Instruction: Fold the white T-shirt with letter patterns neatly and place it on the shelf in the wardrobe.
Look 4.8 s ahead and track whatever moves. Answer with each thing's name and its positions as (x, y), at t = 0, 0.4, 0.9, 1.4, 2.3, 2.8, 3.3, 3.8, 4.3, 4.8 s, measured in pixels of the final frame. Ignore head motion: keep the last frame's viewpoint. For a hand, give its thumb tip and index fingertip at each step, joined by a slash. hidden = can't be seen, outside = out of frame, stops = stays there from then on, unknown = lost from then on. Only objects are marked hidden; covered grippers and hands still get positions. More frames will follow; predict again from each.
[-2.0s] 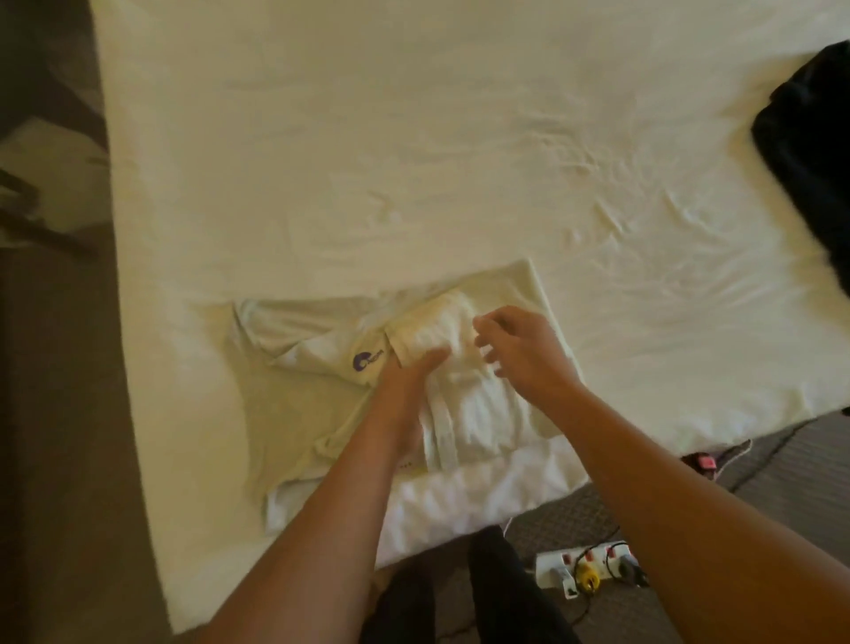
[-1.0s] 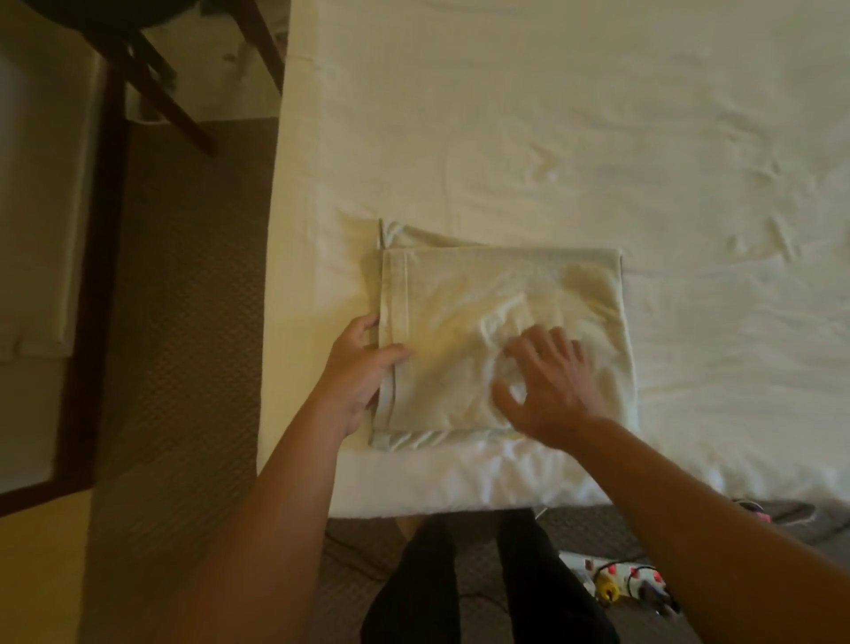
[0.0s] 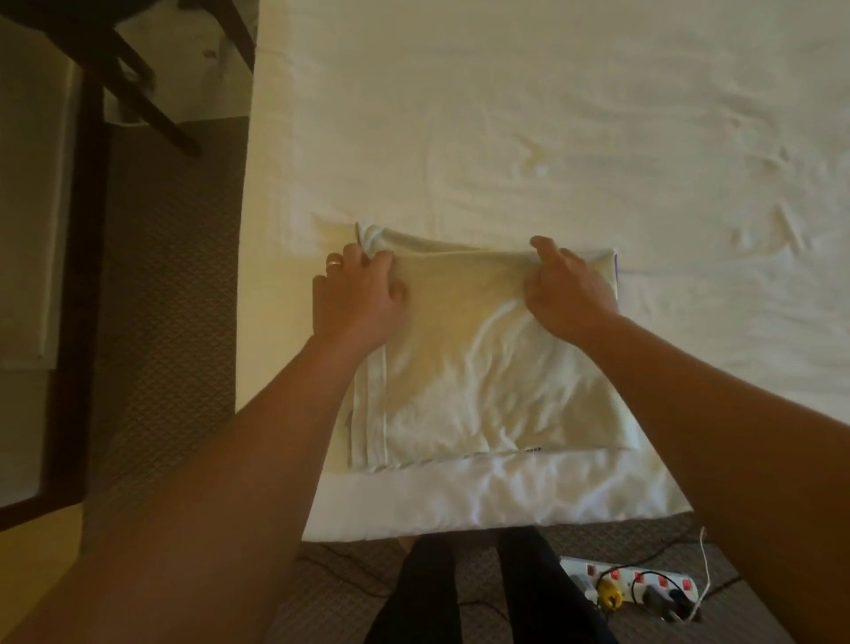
white T-shirt with purple letters: (485, 353) (490, 350) (500, 340) (460, 235) (459, 332) (459, 332) (462, 334) (440, 340) outside hidden
left hand: (396, 279)/(383, 264) (406, 263)/(396, 231) (453, 247)/(415, 260) (392, 325)/(376, 312) (442, 309)/(414, 258) (436, 376)/(415, 323) (377, 314)/(341, 329) (349, 313)/(329, 294) outside unknown
right hand: (535, 277)/(532, 247) (548, 262)/(545, 240) (569, 256)/(589, 263) (586, 286)/(592, 273) (499, 314)/(504, 266) (516, 378)/(519, 316) (574, 304)/(573, 316) (559, 295)/(576, 302) (282, 148)/(365, 155) unknown

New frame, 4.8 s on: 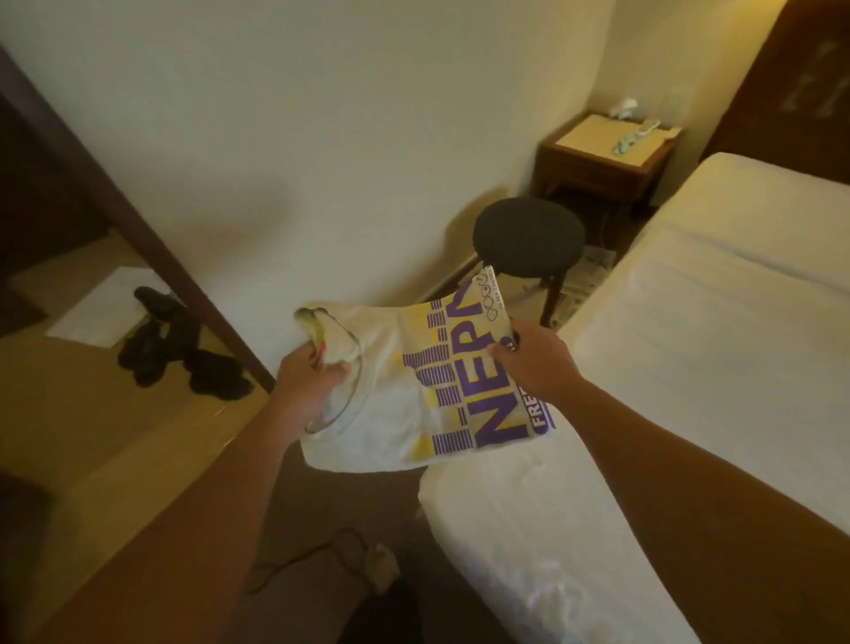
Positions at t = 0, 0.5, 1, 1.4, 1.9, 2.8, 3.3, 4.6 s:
white T-shirt with purple letters: (422, 380) (247, 365) (61, 348) outside outside outside outside outside
left hand: (346, 364)/(334, 350) (163, 372)/(151, 360) outside outside outside outside outside outside
right hand: (488, 341)/(500, 337) (297, 317)/(313, 310) (104, 297)/(126, 287) (34, 266)/(46, 264) outside outside outside outside

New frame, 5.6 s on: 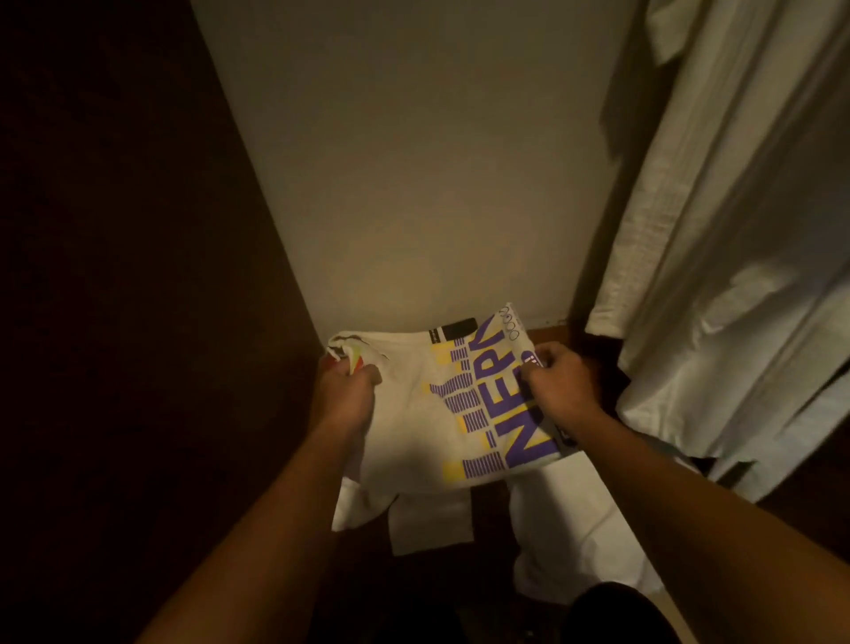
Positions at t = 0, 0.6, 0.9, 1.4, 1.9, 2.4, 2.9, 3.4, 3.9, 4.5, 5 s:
white T-shirt with purple letters: (446, 409) (427, 381) (413, 354) (410, 370) (406, 368) (406, 368) (406, 368) (406, 368) (406, 368) (406, 368) hidden
left hand: (379, 373)/(373, 370) (369, 366)/(373, 357) (353, 337)/(352, 325) (353, 367)/(342, 348) (399, 368)/(382, 348) (396, 381)/(372, 364) (393, 405)/(383, 388) (357, 387)/(346, 378) (33, 552)/outside unknown
right hand: (523, 362)/(529, 356) (497, 357)/(501, 346) (480, 329)/(480, 319) (478, 341)/(481, 341) (426, 361)/(431, 339) (431, 377)/(435, 344) (447, 407)/(451, 404) (409, 379)/(417, 371) (192, 480)/(283, 443) unknown

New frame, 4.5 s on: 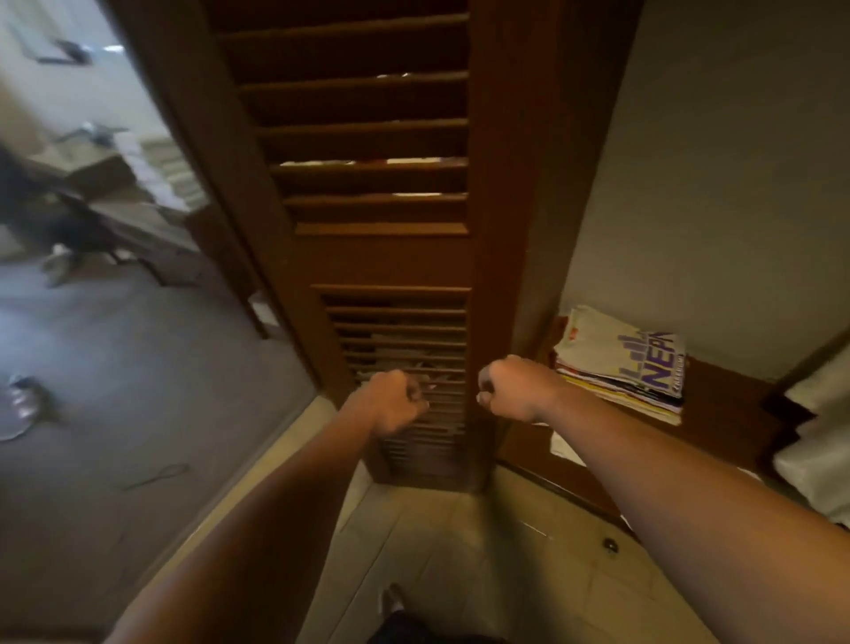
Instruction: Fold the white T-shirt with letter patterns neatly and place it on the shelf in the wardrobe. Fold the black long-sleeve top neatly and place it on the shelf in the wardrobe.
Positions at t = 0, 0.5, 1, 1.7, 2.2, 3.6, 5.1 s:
left hand: (424, 407)/(420, 413) (241, 425)/(241, 423) (126, 401)/(127, 409) outside outside outside outside
right hand: (478, 396)/(485, 402) (291, 385)/(302, 390) (163, 364)/(174, 368) (39, 328)/(51, 332) outside outside outside

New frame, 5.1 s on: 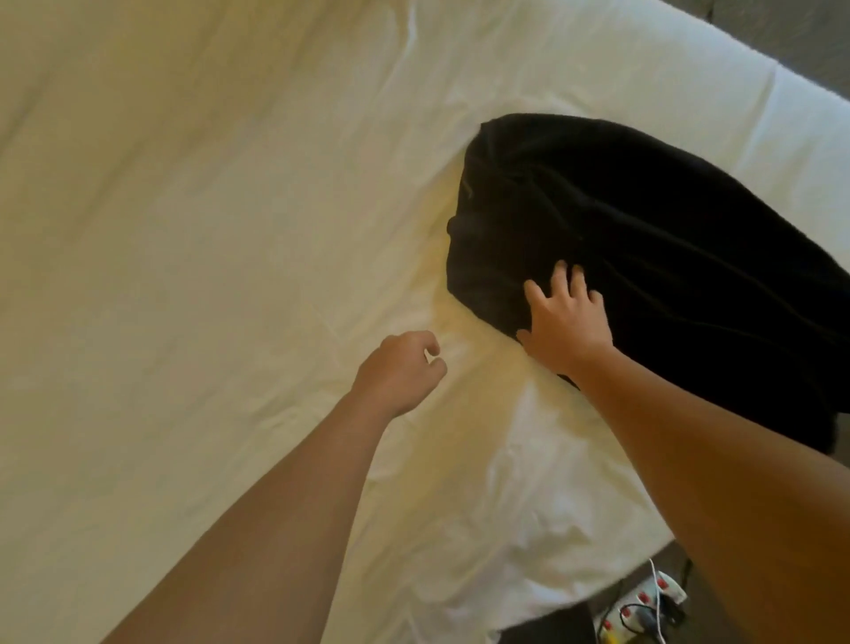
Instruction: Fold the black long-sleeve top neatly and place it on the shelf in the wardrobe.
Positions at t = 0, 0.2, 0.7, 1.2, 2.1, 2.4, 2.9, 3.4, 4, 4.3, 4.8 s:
black long-sleeve top: (651, 266) (647, 258) (694, 436) outside hidden hidden hidden hidden hidden hidden hidden
left hand: (442, 361)/(439, 356) (446, 360)/(450, 360) (347, 605)/(343, 555) unknown
right hand: (523, 328)/(536, 282) (550, 307)/(545, 276) (425, 520)/(420, 516) unknown

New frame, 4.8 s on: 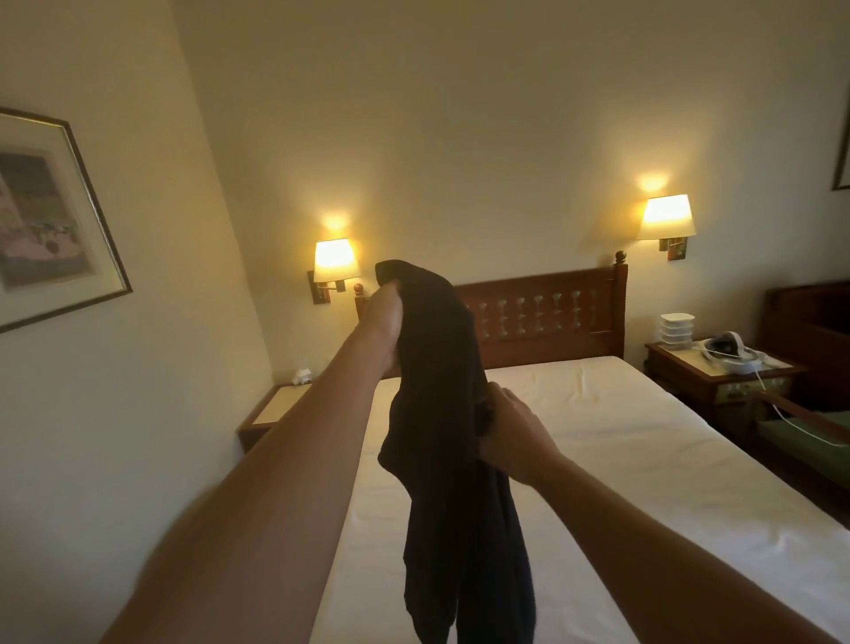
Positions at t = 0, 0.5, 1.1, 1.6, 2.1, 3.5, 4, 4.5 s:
black long-sleeve top: (449, 458) (451, 492) (591, 520) (604, 573) (510, 628) outside outside outside
left hand: (396, 281)/(416, 295) (368, 366)/(385, 363) (526, 433)/(511, 444) (515, 442)/(519, 446) (465, 525)/(443, 507) outside (264, 579)/(286, 582) (370, 513)/(372, 524)
right hand: (460, 439)/(470, 406) (510, 373)/(494, 370) (531, 384)/(551, 391) (574, 455)/(591, 452) (630, 545)/(623, 542) outside (741, 632)/(720, 627) (624, 533)/(619, 538)

